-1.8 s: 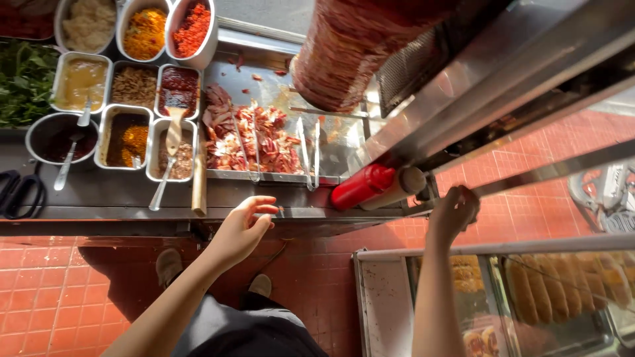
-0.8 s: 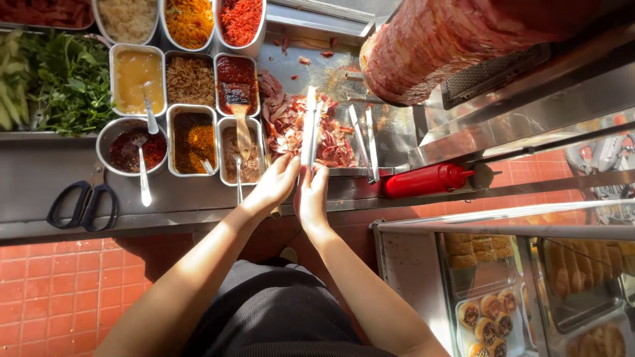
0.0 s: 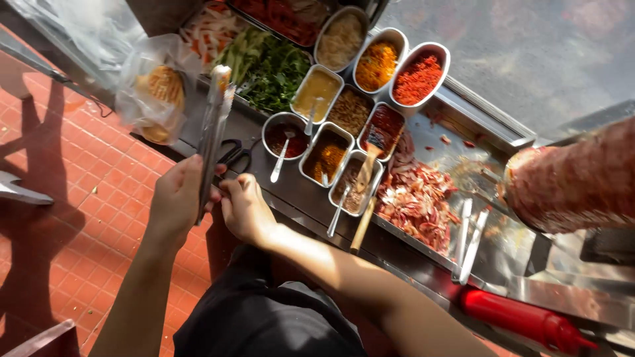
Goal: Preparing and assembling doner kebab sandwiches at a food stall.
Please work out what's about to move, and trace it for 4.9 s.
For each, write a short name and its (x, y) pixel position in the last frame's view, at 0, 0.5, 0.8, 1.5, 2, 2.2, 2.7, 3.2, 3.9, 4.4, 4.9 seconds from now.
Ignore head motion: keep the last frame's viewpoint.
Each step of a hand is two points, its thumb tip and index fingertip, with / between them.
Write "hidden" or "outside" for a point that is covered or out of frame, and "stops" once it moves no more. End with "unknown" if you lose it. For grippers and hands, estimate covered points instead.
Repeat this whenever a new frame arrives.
metal tongs: (213, 139) (185, 186) (188, 192) (382, 207) (396, 227) (398, 207) (413, 216) (438, 209) (428, 235) (429, 218) (411, 215)
blue-handled scissors: (235, 157) (240, 156) (226, 157) (432, 287) (461, 319) (462, 323) (467, 321) (466, 323) (455, 281) (453, 306) (442, 305)
left hand: (199, 158)/(222, 168) (168, 203)/(195, 210) (173, 213)/(200, 216) (349, 212)/(345, 210) (384, 238)/(379, 222) (392, 211)/(385, 211) (399, 206)/(384, 204) (418, 206)/(407, 205) (404, 239)/(389, 231) (411, 222)/(399, 213) (390, 212)/(384, 210)
right hand: (226, 198)/(226, 181) (219, 169)/(230, 158) (195, 175)/(215, 166) (412, 299)/(404, 294) (464, 331)/(444, 330) (457, 333)/(443, 333) (460, 334)/(448, 332) (462, 335)/(450, 334) (456, 284)/(444, 290) (453, 306)/(442, 312) (437, 312)/(429, 317)

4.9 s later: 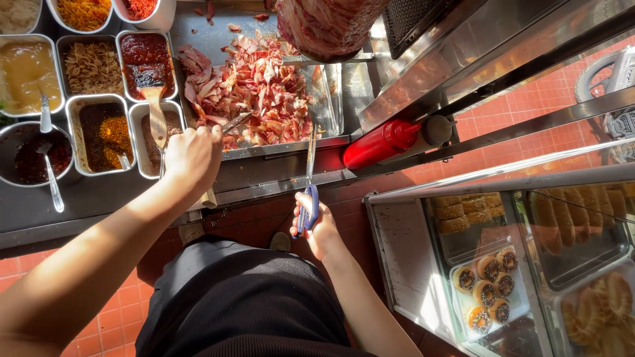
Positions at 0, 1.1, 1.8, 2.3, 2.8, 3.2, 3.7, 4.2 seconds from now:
metal tongs: (220, 131) (166, 168) (156, 166) (162, 175) (169, 170) (166, 170) (178, 151) (185, 146)
blue-handled scissors: (309, 184) (245, 170) (246, 175) (249, 181) (252, 181) (257, 182) (266, 185) (271, 191)
left hand: (208, 141)/(205, 143) (162, 160)/(174, 169) (154, 160)/(164, 174) (164, 164)/(174, 182) (169, 162)/(180, 173) (165, 161)/(176, 171) (184, 164)/(178, 158) (189, 157)/(180, 156)
right hand: (302, 195)/(301, 204) (255, 181)/(253, 193) (253, 182)/(256, 194) (255, 191)/(261, 201) (256, 190)/(263, 201) (265, 187)/(267, 201) (272, 188)/(272, 202) (278, 196)/(275, 210)

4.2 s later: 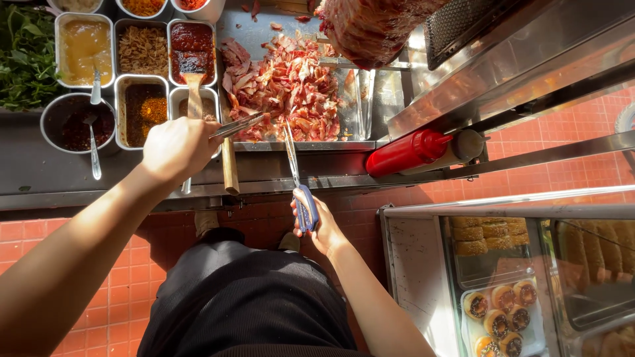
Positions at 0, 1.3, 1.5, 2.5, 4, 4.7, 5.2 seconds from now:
metal tongs: (220, 132) (221, 152) (236, 145) (247, 104) (250, 122) (250, 122) hidden
blue-handled scissors: (298, 183) (291, 175) (306, 179) (289, 117) (288, 125) (288, 125) hidden
shiny metal tongs: (365, 104) (365, 104) (365, 104) (365, 104) (335, 117) (346, 140) hidden
left hand: (222, 143)/(214, 141) (215, 160)/(219, 159) (234, 156)/(229, 146) (258, 132)/(233, 105) (254, 193)/(240, 167) (285, 241)/(281, 208) outside
right hand: (301, 191)/(296, 205) (289, 181)/(288, 196) (301, 186)/(304, 203) (280, 135)/(304, 132) (336, 152)/(344, 150) (348, 226)/(357, 225) outside

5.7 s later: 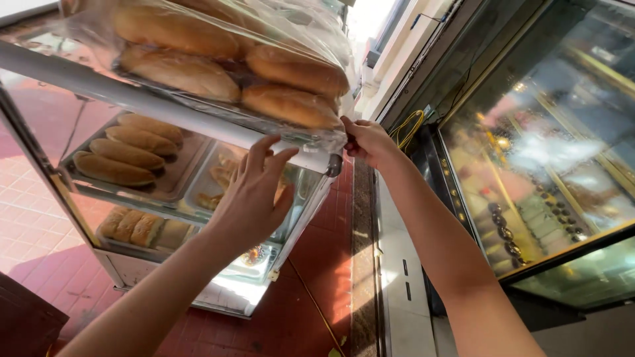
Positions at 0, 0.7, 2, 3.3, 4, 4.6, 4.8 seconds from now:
filled bread roll: hidden hidden (304, 185) outside hidden hidden hidden
large clear plastic bread bag: (233, 61) (248, 66) (255, 87) (255, 87) hidden hidden hidden
left hand: (288, 189)/(291, 150) (310, 164)/(310, 121) (299, 169)/(299, 166) outside unknown
right hand: (346, 115)/(344, 132) (373, 87)/(363, 85) (394, 154)/(392, 143) unknown

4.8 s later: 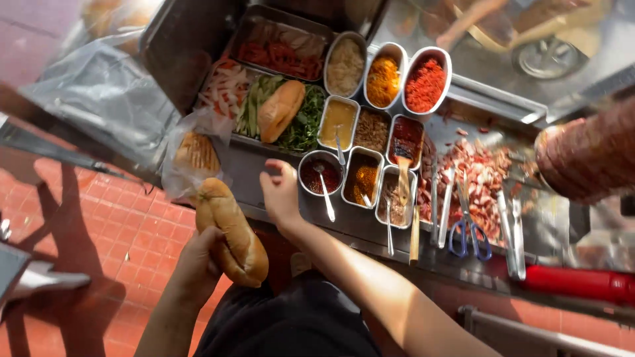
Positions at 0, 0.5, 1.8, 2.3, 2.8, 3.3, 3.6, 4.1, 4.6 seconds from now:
filled bread roll: (231, 233) (290, 225) (291, 232) (299, 224) (336, 194) (343, 188) (331, 183) (357, 216) (531, 310)
metal sauce spoon: (366, 199) (366, 199) (368, 204) (364, 197) (371, 194) (352, 193) (368, 199) hidden hidden
left hand: (218, 232)/(229, 221) (276, 217)/(290, 202) (277, 238)/(284, 215) (284, 226)/(291, 210) (328, 190)/(336, 177) (337, 187)/(332, 167) (323, 180)/(322, 160) (350, 214)/(358, 188) (529, 302)/(522, 283)
right hand: (266, 176)/(275, 164) (296, 249)/(300, 213) (373, 219)/(376, 229) (373, 213)/(375, 226) (396, 224)/(394, 233) (363, 211)/(371, 222) (379, 223)/(384, 231) (372, 226)/(383, 229) (632, 332)/(613, 324)

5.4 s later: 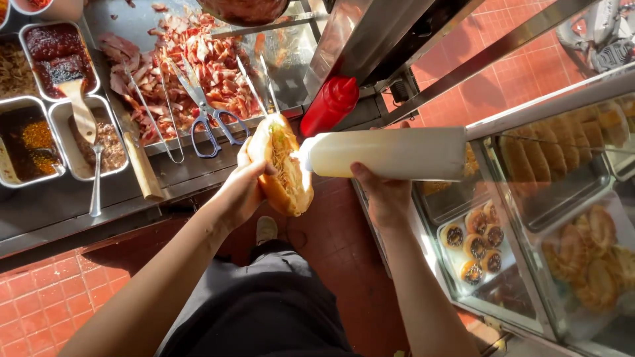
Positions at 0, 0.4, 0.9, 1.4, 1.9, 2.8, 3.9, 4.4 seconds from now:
filled bread roll: (281, 165) (252, 166) (255, 165) (263, 159) (240, 162) (193, 176) (186, 191) (137, 178)
white squeeze bottle: (382, 154) (381, 148) (346, 146) (378, 136) (386, 96) stops
red squeeze bottle: (329, 105) (329, 105) (329, 105) (329, 105) (335, 109) (290, 128) (329, 128) (342, 108)
left hand: (267, 171)/(264, 143) (233, 164)/(243, 155) (243, 168)/(238, 133) (249, 161)/(251, 127) (222, 167)/(220, 137) (164, 180)/(177, 157) (161, 192)/(169, 160) (108, 192)/(124, 155)
right hand: (361, 167)/(401, 128) (331, 168)/(371, 124) (314, 156)/(330, 142) (387, 123)/(357, 131) (347, 120)/(322, 128) (242, 157)/(259, 124) (341, 115)/(300, 142) (323, 135)/(304, 135)

